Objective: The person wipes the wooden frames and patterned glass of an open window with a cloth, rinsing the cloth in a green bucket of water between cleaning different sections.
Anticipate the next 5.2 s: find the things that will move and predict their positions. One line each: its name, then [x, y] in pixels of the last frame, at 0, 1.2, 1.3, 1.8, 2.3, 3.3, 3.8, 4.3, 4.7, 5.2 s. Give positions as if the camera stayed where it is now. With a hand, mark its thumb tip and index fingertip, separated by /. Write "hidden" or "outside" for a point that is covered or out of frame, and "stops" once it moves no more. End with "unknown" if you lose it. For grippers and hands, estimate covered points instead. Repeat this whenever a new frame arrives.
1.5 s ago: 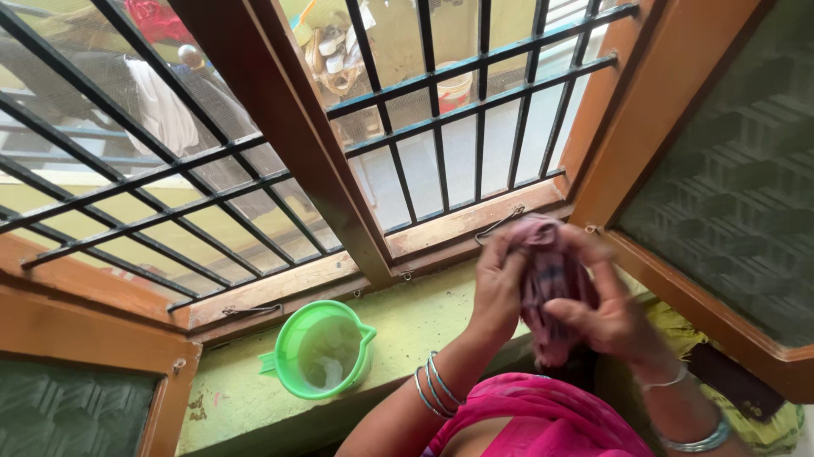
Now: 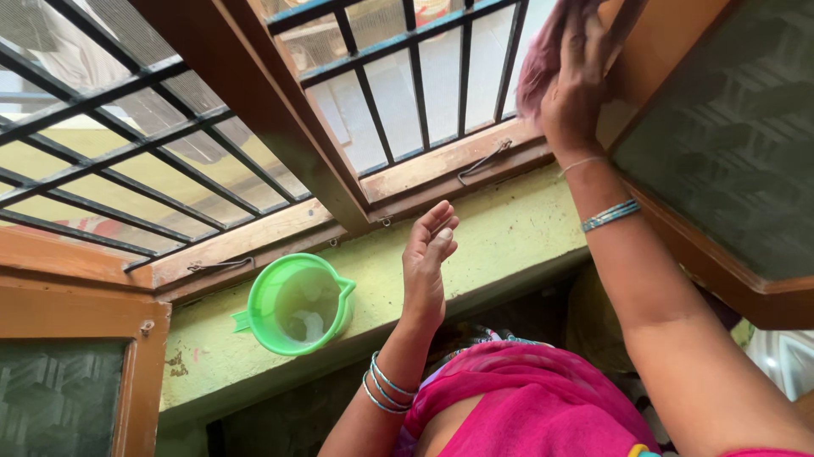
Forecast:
mauve cleaning cloth: [542, 63] [311, 253] [285, 267] [315, 289] [265, 285] [308, 287] [306, 291] [325, 277] [488, 179] [457, 147]
left hand: [447, 232]/[446, 205] [339, 335]/[328, 324] [310, 350]/[301, 338] [276, 379]/[268, 363] [246, 321]/[266, 285] [300, 270]/[320, 253] [282, 271]/[321, 255] [299, 261]/[320, 246] [449, 295]/[440, 245] [447, 307]/[424, 266]
right hand: [568, 57]/[573, 7] [311, 250]/[282, 213] [282, 279]/[264, 245] [321, 308]/[317, 284] [270, 289]/[233, 270] [274, 315]/[281, 301] [285, 284]/[301, 286] [310, 301]/[310, 261] [493, 173]/[507, 157] [453, 146]/[460, 147]

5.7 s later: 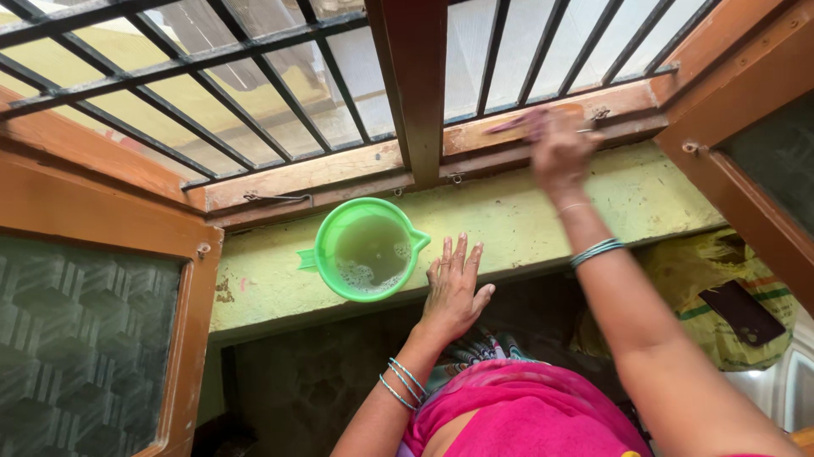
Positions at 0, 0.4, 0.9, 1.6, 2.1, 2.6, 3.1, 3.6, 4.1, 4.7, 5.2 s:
mauve cleaning cloth: [529, 124] [493, 129] [514, 162] [634, 103] [609, 120] [632, 104] [629, 102] [575, 198] [633, 191] [637, 195] [789, 45]
metal window hook: [590, 122] [590, 122] [590, 122] [590, 122] [600, 133] [609, 143] [618, 153] [593, 138] stops
left hand: [491, 290]/[477, 245] [494, 289]/[478, 243] [509, 273]/[497, 227] [553, 237]/[540, 190] [551, 236]/[537, 193] [552, 235]/[538, 194] [548, 239]/[536, 198] [546, 239]/[534, 198] [603, 204]/[596, 192] [625, 197]/[625, 172] [758, 75]/[785, 44]
right hand: [548, 124]/[548, 121] [500, 134]/[501, 132] [521, 178]/[516, 161] [629, 117]/[646, 101] [595, 142]/[591, 145] [638, 128]/[648, 101] [633, 113]/[639, 100] [572, 196]/[581, 196] [649, 184]/[643, 169] [656, 172]/[661, 161] [650, 244]/[646, 236]

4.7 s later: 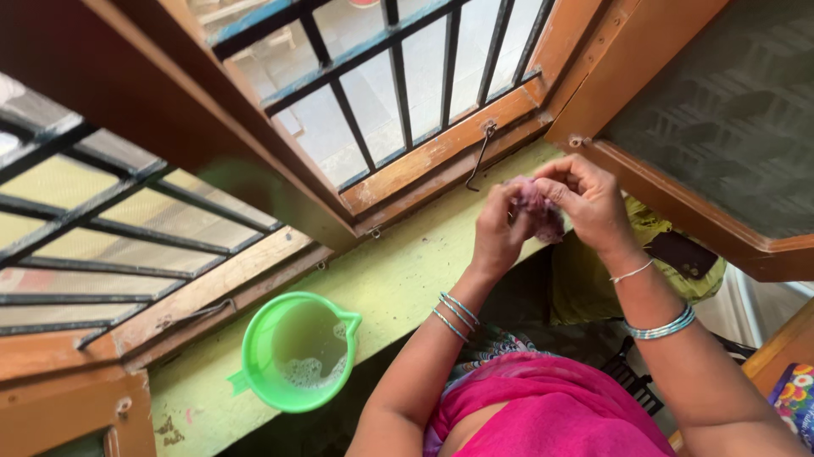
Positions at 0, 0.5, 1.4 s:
mauve cleaning cloth: [537, 206] [609, 35] [561, 94]
left hand: [529, 207]/[518, 184] [595, 67]/[605, 36] [552, 124]/[552, 114]
right hand: [543, 182]/[544, 170] [571, 235]/[565, 226] [542, 239]/[537, 233]

